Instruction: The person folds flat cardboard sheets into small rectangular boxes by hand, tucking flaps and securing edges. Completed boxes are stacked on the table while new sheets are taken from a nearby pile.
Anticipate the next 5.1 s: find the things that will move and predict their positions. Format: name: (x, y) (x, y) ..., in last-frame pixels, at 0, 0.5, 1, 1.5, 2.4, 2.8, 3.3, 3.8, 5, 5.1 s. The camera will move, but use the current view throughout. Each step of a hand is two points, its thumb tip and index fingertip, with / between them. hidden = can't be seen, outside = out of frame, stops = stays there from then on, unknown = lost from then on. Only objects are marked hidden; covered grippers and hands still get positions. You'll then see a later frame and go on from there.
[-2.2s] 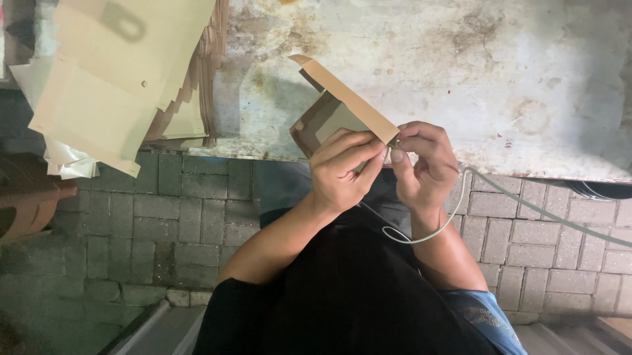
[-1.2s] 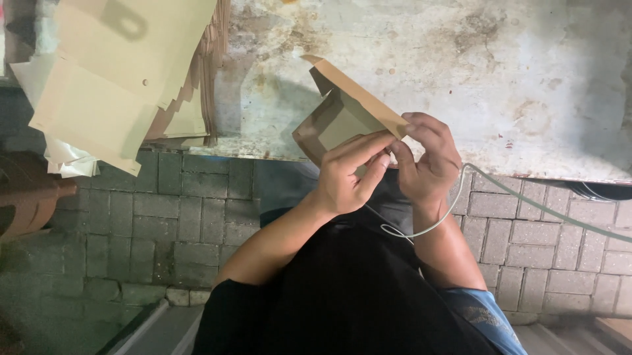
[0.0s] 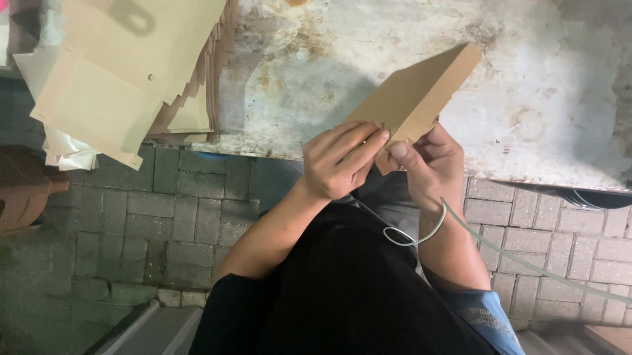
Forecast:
brown cardboard box: (415, 106) (436, 109) (429, 115) (424, 116) (412, 106) (380, 85) (377, 95) (384, 94) hidden hidden
left hand: (379, 138)/(391, 131) (388, 141)/(392, 138) (385, 136)/(393, 133) (387, 136)/(390, 135) (389, 140)/(389, 135) (350, 114)/(348, 104) (351, 122)/(347, 112) (369, 140)/(361, 130) (359, 156)/(355, 135) (358, 156)/(353, 135)
right hand: (392, 144)/(396, 140) (401, 140)/(403, 136) (397, 137)/(396, 132) (386, 142)/(393, 133) (388, 126)/(394, 124) (403, 163)/(429, 111) (368, 142)/(380, 116) (368, 138)/(384, 108) outside (500, 12)/outside

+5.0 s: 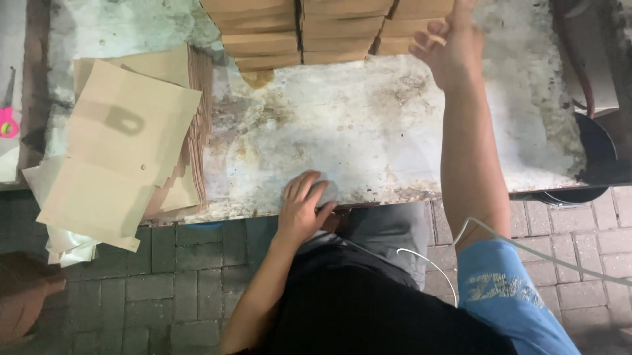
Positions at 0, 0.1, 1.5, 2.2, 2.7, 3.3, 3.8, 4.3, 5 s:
cardboard box blank with round hole: (120, 154) (120, 154) (339, 184) (318, 153) (316, 142) (304, 154) (288, 151) (330, 146) (343, 141)
left hand: (335, 203)/(327, 185) (333, 203)/(326, 186) (295, 198)/(298, 200) (363, 235)/(353, 224) (329, 201)/(328, 204) (339, 207)/(339, 198) (341, 200)/(340, 189) (308, 196)/(298, 196) (305, 191)/(306, 194)
right hand: (453, 6)/(445, 26) (414, 73)/(410, 64) (403, 159)/(404, 145) (368, 195)/(372, 191) (349, 201)/(356, 196) (343, 205)/(350, 201) (343, 203)/(343, 199) (379, 174)/(388, 181) (344, 220)/(351, 217)

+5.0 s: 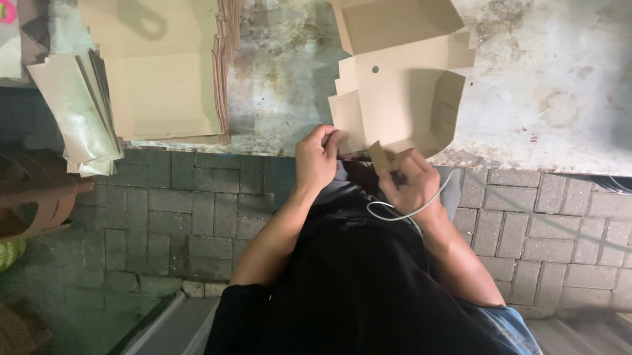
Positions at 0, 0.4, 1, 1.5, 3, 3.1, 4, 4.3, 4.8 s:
cardboard box blank with round hole: (403, 75) (442, 72) (436, 74) (433, 77) (359, 72) (350, 73) (354, 132) (342, 120) (348, 118)
left hand: (341, 131)/(342, 135) (379, 147)/(377, 140) (377, 148)/(375, 142) (378, 156)/(384, 150) (398, 87)/(393, 87) (393, 92)/(389, 89) (387, 112)/(385, 103) (381, 108)/(374, 91) (383, 111)/(370, 95)
right hand: (380, 171)/(389, 169) (392, 150)/(395, 154) (390, 153)/(395, 148) (384, 152)/(384, 144) (404, 132)/(427, 110) (411, 125)/(419, 116) (410, 112)/(409, 122) (410, 113)/(398, 124) (387, 115)/(396, 117)

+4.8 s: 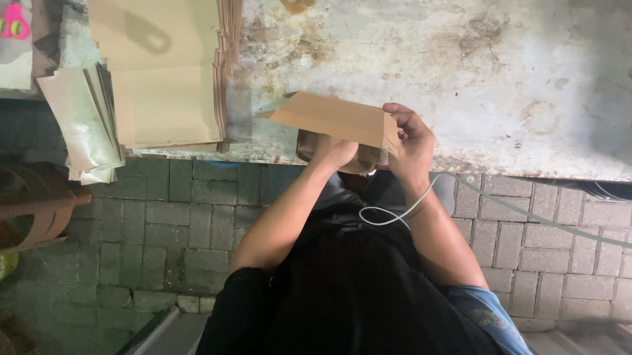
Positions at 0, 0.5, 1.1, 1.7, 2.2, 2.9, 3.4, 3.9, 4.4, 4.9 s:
cardboard box blank with round hole: (341, 126) (352, 98) (387, 79) (442, 109) (441, 136) (441, 145) (451, 148) (436, 162) (445, 145) (385, 122)
left hand: (373, 119)/(361, 105) (376, 122)/(385, 115) (332, 112)/(333, 100) (381, 152)/(392, 140) (380, 125)/(377, 129) (386, 130)/(383, 134) (390, 134)/(387, 139) (385, 136)/(384, 138) (383, 147)/(397, 127) (343, 113)/(350, 104)
right hand: (376, 123)/(385, 125) (385, 116)/(385, 122) (385, 127)/(392, 124) (416, 110)/(422, 110) (397, 121)/(396, 125) (392, 135)/(396, 131) (409, 144)/(413, 142) (415, 149)/(420, 149) (402, 136)/(409, 138) (414, 136)/(421, 140)

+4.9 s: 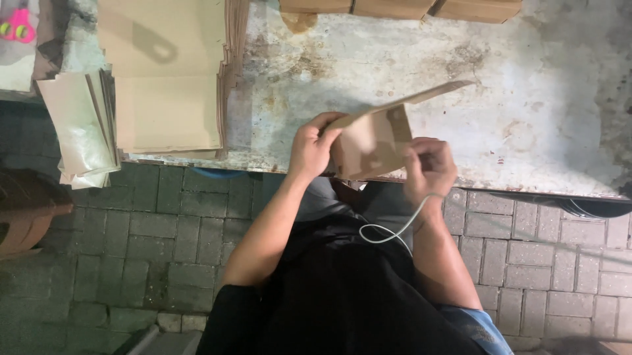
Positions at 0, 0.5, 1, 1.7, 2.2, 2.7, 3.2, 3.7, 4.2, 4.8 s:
cardboard box blank with round hole: (380, 133) (360, 129) (359, 139) (332, 128) (332, 122) (336, 124) (340, 126) (338, 129) (342, 127) (381, 139)
left hand: (341, 124)/(347, 116) (316, 131)/(321, 90) (335, 115)/(335, 122) (397, 164)/(375, 158) (368, 147)/(369, 150) (382, 155)/(381, 152) (383, 152)/(381, 155) (378, 151)/(384, 155) (380, 160)/(389, 143) (339, 124)/(339, 122)
right hand: (407, 147)/(413, 150) (416, 121)/(401, 95) (394, 129)/(396, 117) (363, 160)/(375, 139) (386, 155)/(390, 148) (389, 152)/(390, 155) (394, 152)/(395, 155) (388, 156)/(391, 157) (383, 153)/(387, 144) (437, 123)/(445, 119)

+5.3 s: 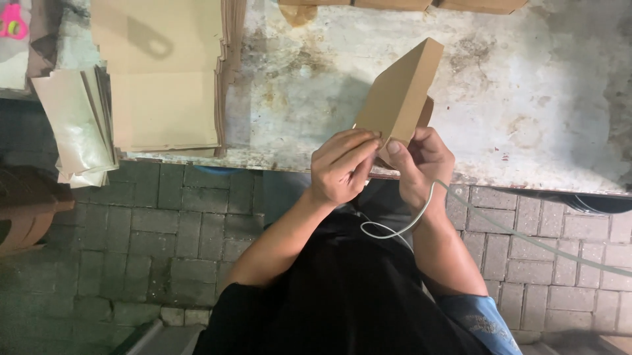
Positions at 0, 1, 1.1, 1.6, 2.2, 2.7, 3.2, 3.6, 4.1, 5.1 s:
cardboard box blank with round hole: (403, 106) (411, 111) (409, 112) (406, 112) (409, 115) (416, 115) (419, 118) (414, 117) (414, 120) (400, 126)
left hand: (377, 145)/(382, 143) (383, 149)/(384, 147) (383, 149)/(383, 148) (383, 151)/(384, 149) (383, 162)/(382, 155) (382, 157)/(380, 152) (378, 150)/(379, 151) (380, 151)/(380, 156) (381, 150)/(382, 149) (375, 146)/(376, 128)
right hand: (389, 143)/(396, 138) (390, 152)/(397, 142) (388, 154)/(393, 142) (397, 153)/(396, 154) (393, 159)/(398, 152) (392, 149)/(396, 153) (387, 151)/(392, 155) (388, 152)/(394, 156) (388, 149)/(391, 155) (413, 151)/(440, 118)

